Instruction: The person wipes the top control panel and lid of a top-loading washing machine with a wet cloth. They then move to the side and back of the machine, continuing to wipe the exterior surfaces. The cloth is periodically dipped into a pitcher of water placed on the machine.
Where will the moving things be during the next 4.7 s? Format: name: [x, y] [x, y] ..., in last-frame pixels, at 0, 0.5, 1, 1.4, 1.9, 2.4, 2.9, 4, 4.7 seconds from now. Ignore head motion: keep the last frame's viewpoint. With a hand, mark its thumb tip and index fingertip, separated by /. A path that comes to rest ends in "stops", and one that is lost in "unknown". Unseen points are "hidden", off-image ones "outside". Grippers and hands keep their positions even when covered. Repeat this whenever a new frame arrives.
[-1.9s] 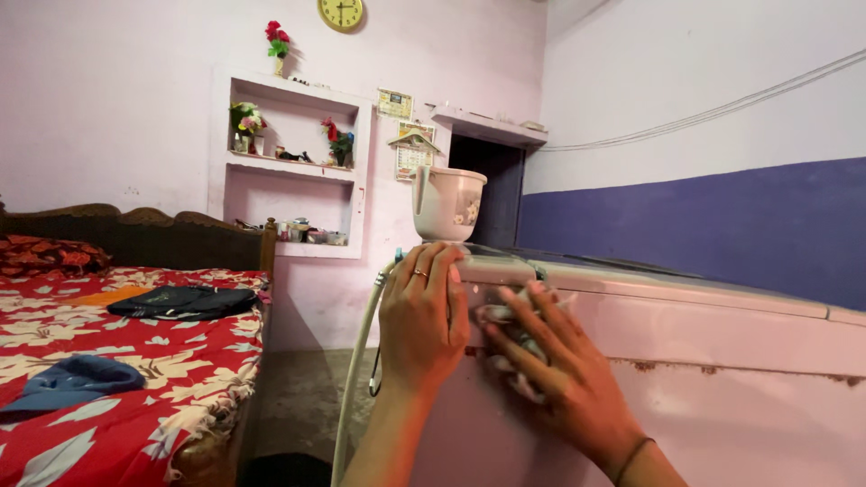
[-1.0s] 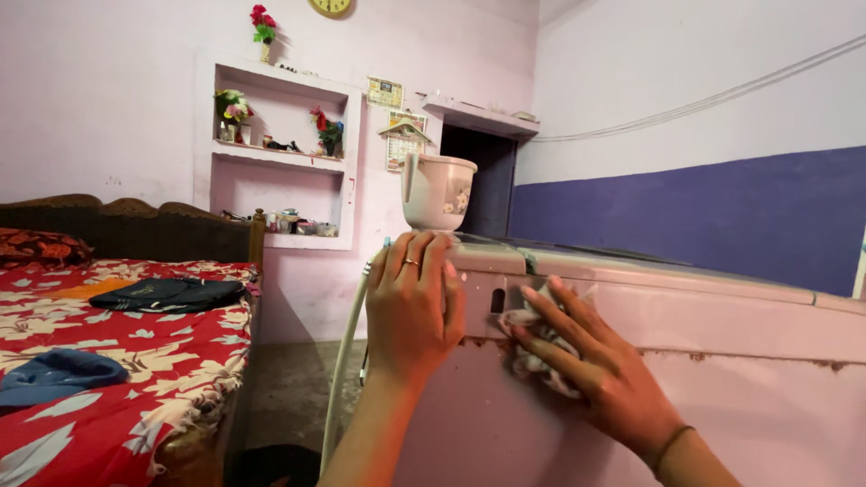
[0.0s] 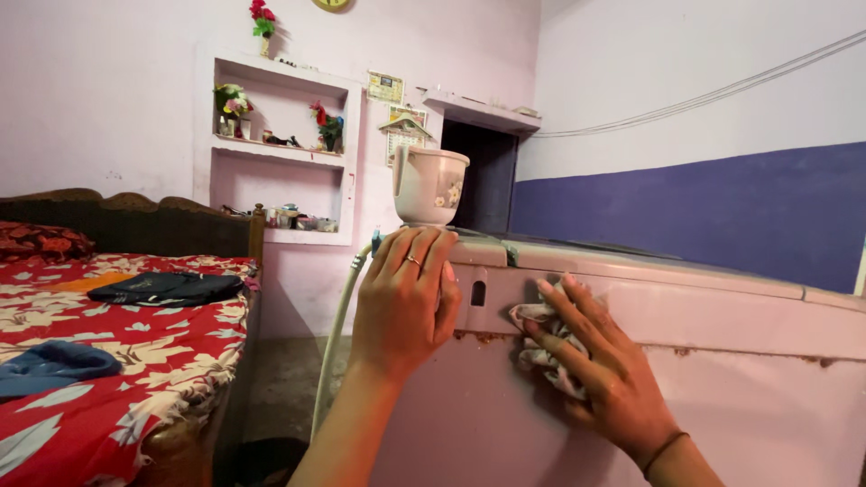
crumpled light grey cloth: [549, 344] [521, 286] [557, 281] [575, 282] [571, 285] [581, 298] [581, 288] [557, 329] [569, 327]
right hand: [540, 383]/[521, 322] [529, 312]/[509, 256] [562, 299]/[566, 248] [573, 300]/[573, 241] [573, 314]/[570, 250] [580, 318]/[572, 261] [587, 303]/[584, 249] [551, 360]/[522, 321] [570, 366]/[543, 343]

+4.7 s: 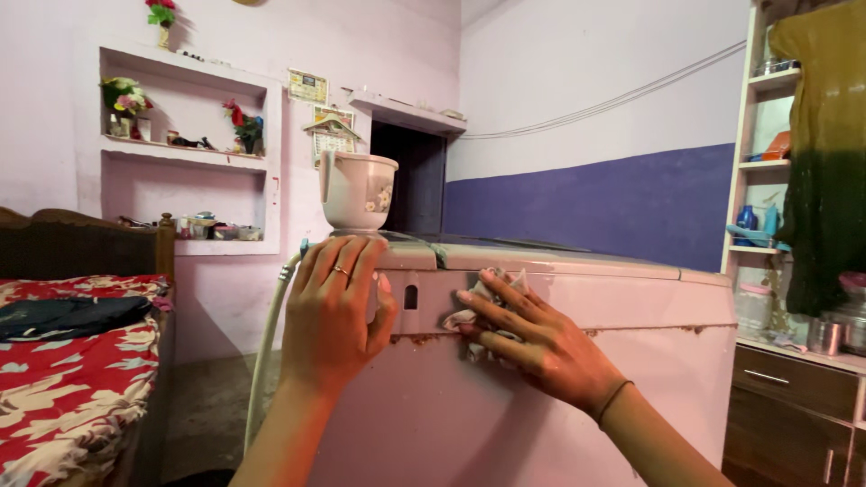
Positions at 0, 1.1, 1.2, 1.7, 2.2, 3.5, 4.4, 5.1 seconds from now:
crumpled light grey cloth: [490, 314] [514, 271] [494, 268] [466, 286] [483, 278] [504, 291] [483, 269] [525, 289]
left hand: [381, 281]/[375, 244] [381, 283]/[378, 246] [381, 283]/[379, 246] [379, 283]/[379, 244] [376, 280]/[380, 245] [407, 275]/[379, 261] [395, 272]/[381, 261] [405, 280]/[392, 253]
right hand: [493, 350]/[467, 331] [507, 274]/[521, 263] [498, 260]/[501, 255] [452, 303]/[448, 262] [478, 294]/[472, 260] [488, 326]/[502, 266] [461, 289]/[473, 241] [492, 304]/[543, 268]

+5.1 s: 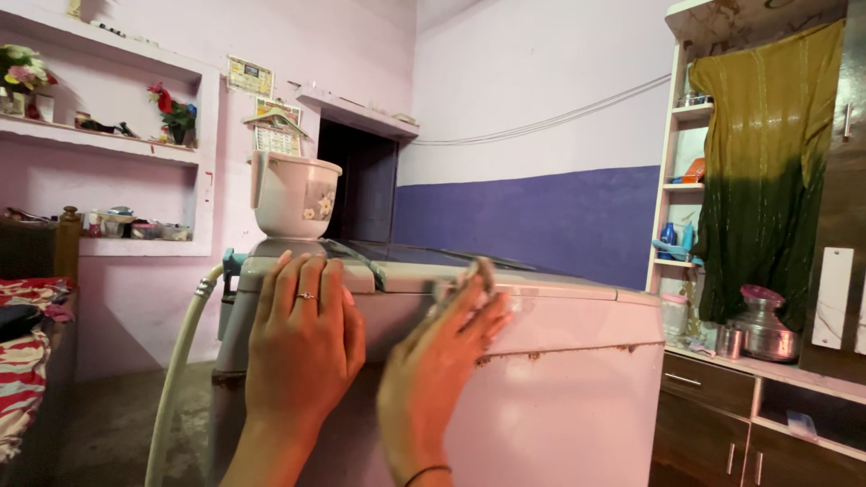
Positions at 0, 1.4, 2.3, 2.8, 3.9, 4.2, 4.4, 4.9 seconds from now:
crumpled light grey cloth: [470, 300] [520, 311] [503, 304] [486, 296] [518, 292] [543, 288] [509, 289] [528, 285]
left hand: [345, 294]/[331, 265] [339, 293]/[330, 266] [343, 297]/[331, 266] [343, 298]/[331, 268] [331, 304]/[320, 271] [325, 301]/[313, 269] [326, 298]/[316, 267] [338, 286]/[322, 266]
right hand: [436, 316]/[487, 280] [484, 313]/[539, 298] [462, 315]/[515, 292] [453, 318]/[495, 281] [485, 301]/[528, 272] [514, 304]/[548, 267] [483, 321]/[515, 278] [505, 311]/[539, 270]

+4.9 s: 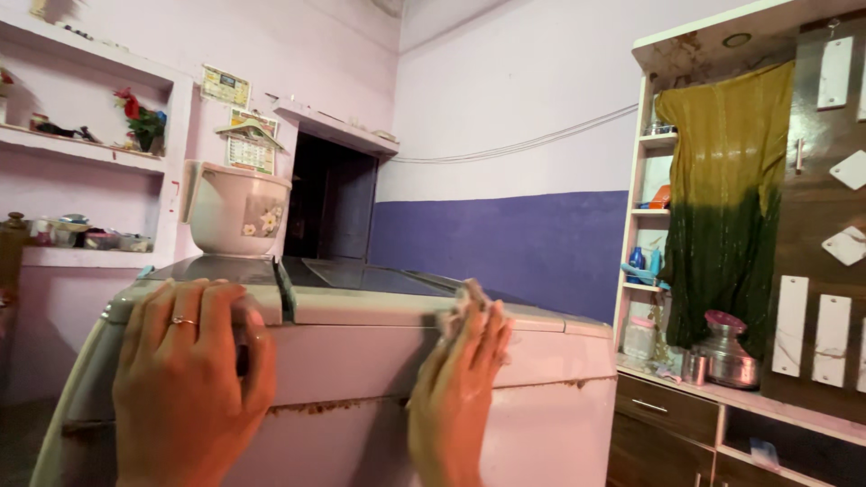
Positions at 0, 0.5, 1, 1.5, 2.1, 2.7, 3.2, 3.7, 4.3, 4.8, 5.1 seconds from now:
crumpled light grey cloth: [470, 314] [494, 307] [469, 315] [464, 317] [507, 331] [492, 341] [501, 345] [520, 354] [513, 355] [502, 345] [510, 346]
left hand: [253, 311]/[238, 289] [354, 324]/[346, 288] [367, 329]/[354, 292] [362, 329]/[350, 293] [360, 332]/[347, 298] [361, 332]/[349, 296] [362, 334]/[353, 301] [364, 334]/[356, 302] [360, 331]/[352, 298] stops
right hand: [446, 340]/[481, 299] [468, 327]/[500, 292] [453, 339]/[482, 297] [443, 338]/[474, 296] [473, 337]/[523, 313] [455, 359]/[504, 335] [468, 364]/[515, 333] [490, 355]/[538, 341] [479, 364]/[529, 348] [471, 359]/[521, 337] [478, 356]/[530, 334]

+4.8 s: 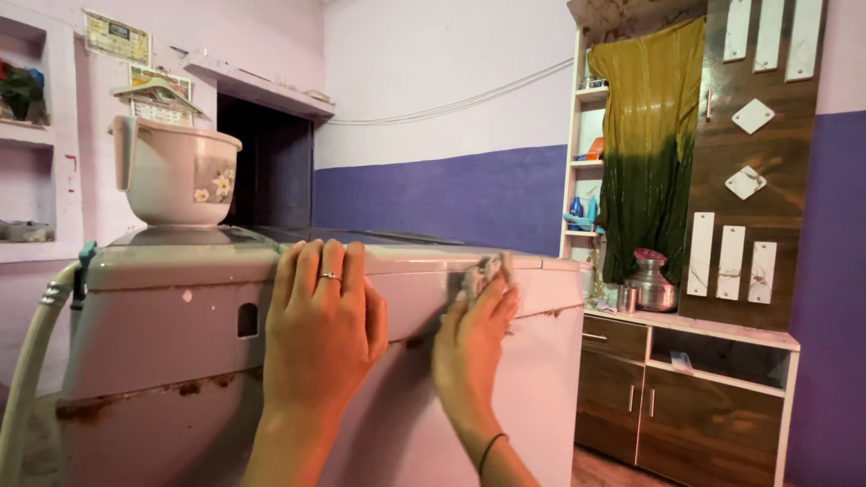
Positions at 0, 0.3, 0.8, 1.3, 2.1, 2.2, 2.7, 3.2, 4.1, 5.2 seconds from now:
crumpled light grey cloth: [487, 284] [495, 284] [487, 278] [500, 275] [523, 265] [519, 264] [537, 260] [535, 266] [554, 281] [542, 276]
left hand: [363, 279]/[351, 246] [365, 281]/[349, 250] [365, 283]/[349, 254] [364, 284]/[347, 252] [359, 274]/[341, 256] [357, 275]/[337, 254] [363, 273]/[342, 253] [400, 277]/[375, 235] [457, 284]/[426, 247] [459, 281]/[427, 241]
right hand: [460, 300]/[503, 275] [466, 296]/[511, 272] [459, 295]/[498, 254] [477, 295]/[506, 260] [519, 276]/[535, 246] [507, 282]/[520, 246] [526, 266]/[547, 230] [521, 286]/[550, 251] [533, 283]/[566, 278] [520, 286]/[554, 271]

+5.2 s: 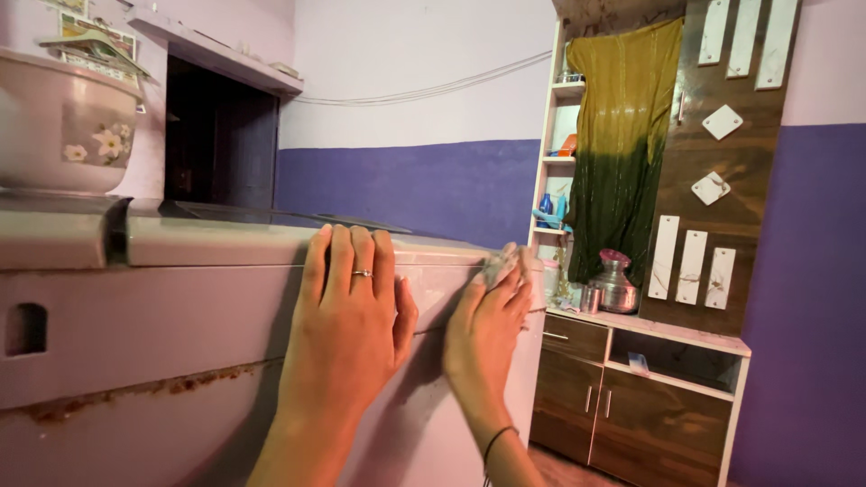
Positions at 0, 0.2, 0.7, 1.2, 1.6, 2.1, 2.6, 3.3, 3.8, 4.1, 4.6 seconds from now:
crumpled light grey cloth: [503, 273] [537, 260] [535, 264] [416, 265] [230, 268] outside outside outside outside outside outside
left hand: [402, 278]/[367, 229] [405, 278]/[367, 231] [413, 286]/[375, 235] [333, 318]/[344, 241] outside outside outside outside/[4, 474] outside outside outside
right hand: [478, 283]/[517, 268] [520, 263]/[547, 257] [517, 273]/[546, 258] [383, 299]/[423, 246] [174, 327]/[225, 230] outside outside outside outside outside outside

